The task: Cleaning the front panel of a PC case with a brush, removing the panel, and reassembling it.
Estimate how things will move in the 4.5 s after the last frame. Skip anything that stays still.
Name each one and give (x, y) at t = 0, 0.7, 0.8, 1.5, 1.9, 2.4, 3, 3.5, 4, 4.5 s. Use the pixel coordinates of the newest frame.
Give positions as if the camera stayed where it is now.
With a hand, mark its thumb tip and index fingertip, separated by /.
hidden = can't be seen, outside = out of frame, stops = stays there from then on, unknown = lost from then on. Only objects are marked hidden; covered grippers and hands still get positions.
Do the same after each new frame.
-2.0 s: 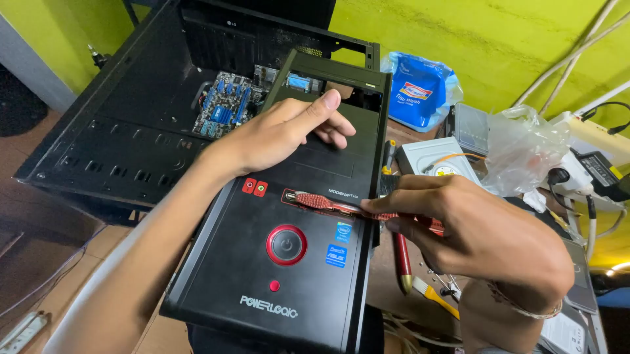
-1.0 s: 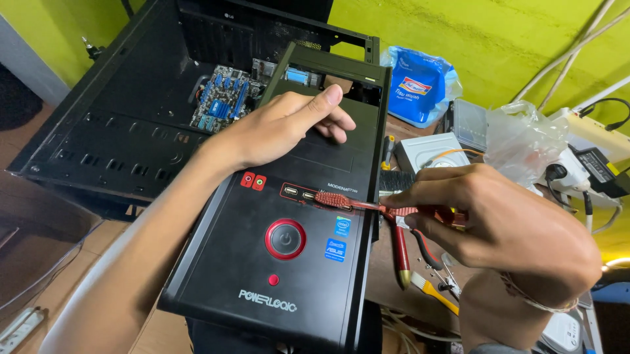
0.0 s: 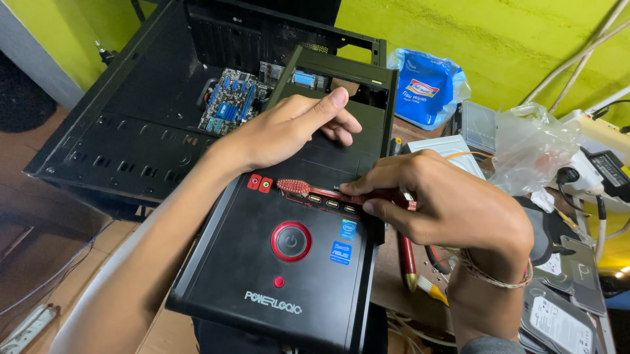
red toothbrush: (346, 197) (431, 212) (432, 218) (378, 208) (394, 233) (372, 247) (357, 230) (371, 236) (343, 236) (392, 250)
left hand: (343, 94)/(361, 135) (317, 207)/(334, 155) (297, 245)/(316, 160) (297, 244)/(305, 166) (293, 243)/(305, 166) (288, 231)/(303, 164) (289, 230)/(303, 164) (286, 229)/(301, 162) (300, 211)/(301, 162) (286, 232)/(300, 162)
right hand: (372, 206)/(343, 196) (461, 220)/(455, 227) (460, 223)/(431, 221) (395, 216)/(371, 208) (417, 237)/(380, 233) (386, 252)/(357, 253) (372, 236)/(340, 225) (407, 235)/(360, 245) (361, 245)/(344, 240) (421, 250)/(381, 258)

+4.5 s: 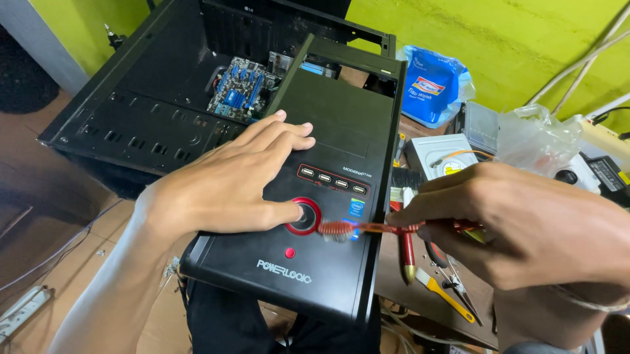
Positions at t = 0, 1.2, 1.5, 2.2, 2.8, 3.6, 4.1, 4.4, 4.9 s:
red toothbrush: (399, 228) (376, 222) (363, 210) (377, 181) (419, 169) (353, 141) (407, 107) (440, 107) (449, 110)
black PC front panel with red trim and wires: (316, 167) (321, 170) (320, 168) (320, 167) (317, 164) (316, 158) (322, 147) stops
left hand: (295, 209)/(309, 144) (321, 198)/(314, 141) (318, 193)/(313, 137) (339, 221)/(308, 151) (344, 84)/(332, 94) (280, 4)/(291, 9) (340, 32)/(328, 19) (371, 8)/(360, 9) (352, 10)/(352, 24)
right hand: (427, 228)/(388, 236) (407, 236)/(371, 221) (386, 211)/(363, 210) (396, 187)/(370, 178) (434, 177)/(408, 169) (372, 146)/(346, 141) (420, 111)/(403, 112) (461, 113)/(435, 111) (469, 118)/(447, 109)

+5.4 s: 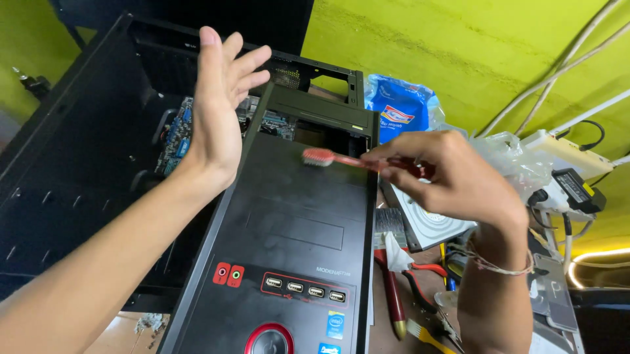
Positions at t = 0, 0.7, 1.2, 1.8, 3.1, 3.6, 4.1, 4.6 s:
red toothbrush: (368, 164) (355, 114) (409, 139) (406, 200) (423, 340) outside outside outside
black PC front panel with red trim and wires: (293, 234) (294, 229) (293, 231) (295, 237) (271, 321) outside outside outside
left hand: (205, 45)/(241, 34) (259, 69)/(260, 58) (305, 99)/(286, 84) (313, 105)/(287, 85) outside/(335, 325) outside outside outside
right hand: (381, 172)/(364, 163) (379, 125)/(355, 121) (434, 152)/(407, 146) (432, 214)/(424, 223) outside/(425, 350) outside outside outside

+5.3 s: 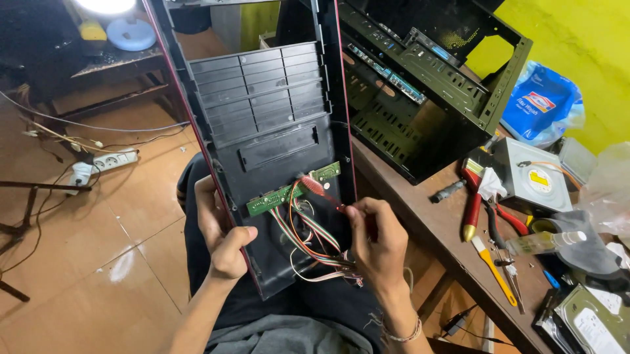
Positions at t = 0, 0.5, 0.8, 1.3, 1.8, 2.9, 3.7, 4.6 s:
red toothbrush: (339, 206) (350, 201) (340, 190) (356, 185) (340, 186) (312, 200) (286, 237) (248, 193)
black PC front panel with red trim and wires: (274, 138) (290, 142) (306, 146) (317, 148) (326, 155) (303, 153) (219, 131) (98, 115)
left hand: (251, 229)/(230, 184) (259, 237)/(245, 184) (264, 238)/(254, 192) (266, 234)/(268, 186) (265, 252)/(275, 191) (256, 213)/(254, 169) (197, 197)/(179, 160) (171, 190)/(105, 146)
right hand: (350, 204)/(351, 205) (367, 201)/(365, 200) (355, 206)/(354, 198) (374, 200)/(374, 187) (365, 192)/(355, 183) (339, 205)/(327, 196) (305, 249)/(297, 235) (258, 202)/(255, 193)

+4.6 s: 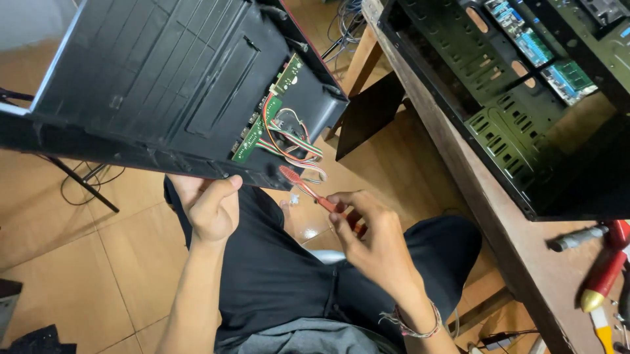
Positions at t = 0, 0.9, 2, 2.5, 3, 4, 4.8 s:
red toothbrush: (322, 202) (328, 183) (358, 161) (346, 159) (357, 174) (396, 219) (520, 266)
black PC front panel with red trim and wires: (177, 88) (197, 84) (195, 87) (203, 91) (208, 86) (280, 103) (345, 140)
left hand: (241, 179)/(181, 127) (251, 176)/(191, 126) (255, 168)/(209, 105) (255, 177)/(182, 123) (262, 181)/(200, 117) (301, 198)/(251, 133) (353, 235)/(320, 177)
right hand: (333, 215)/(330, 202) (337, 199)/(332, 191) (362, 174)/(361, 161) (351, 176)/(349, 160) (363, 180)/(354, 187) (387, 201)/(377, 183) (517, 237)/(497, 231)

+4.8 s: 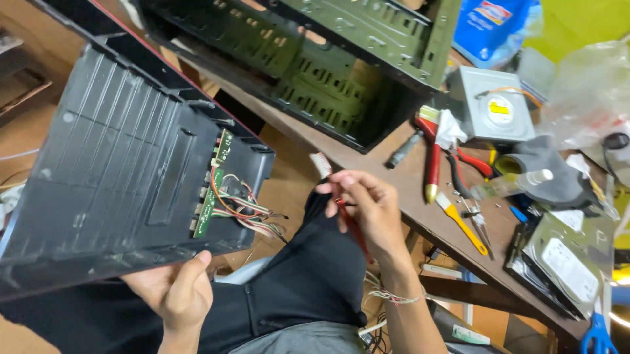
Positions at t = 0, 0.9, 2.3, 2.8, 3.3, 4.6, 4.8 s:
red toothbrush: (341, 205) (397, 166) hidden (366, 161) stops
black PC front panel with red trim and wires: (133, 172) (200, 150) (290, 169) (253, 199) (200, 242) (206, 227) (214, 207)
left hand: (204, 254)/(120, 222) (264, 249)/(192, 207) (222, 224)/(248, 228) (127, 147)/(151, 138) (75, 208)/(94, 161) (141, 225)/(92, 182) (168, 208)/(109, 169)
right hand: (343, 179)/(330, 180) (397, 177)/(396, 161) (376, 212)/(374, 133) (338, 273)/(317, 207) (281, 192)/(252, 205) (269, 61)/(234, 85) (283, 53)/(269, 56)

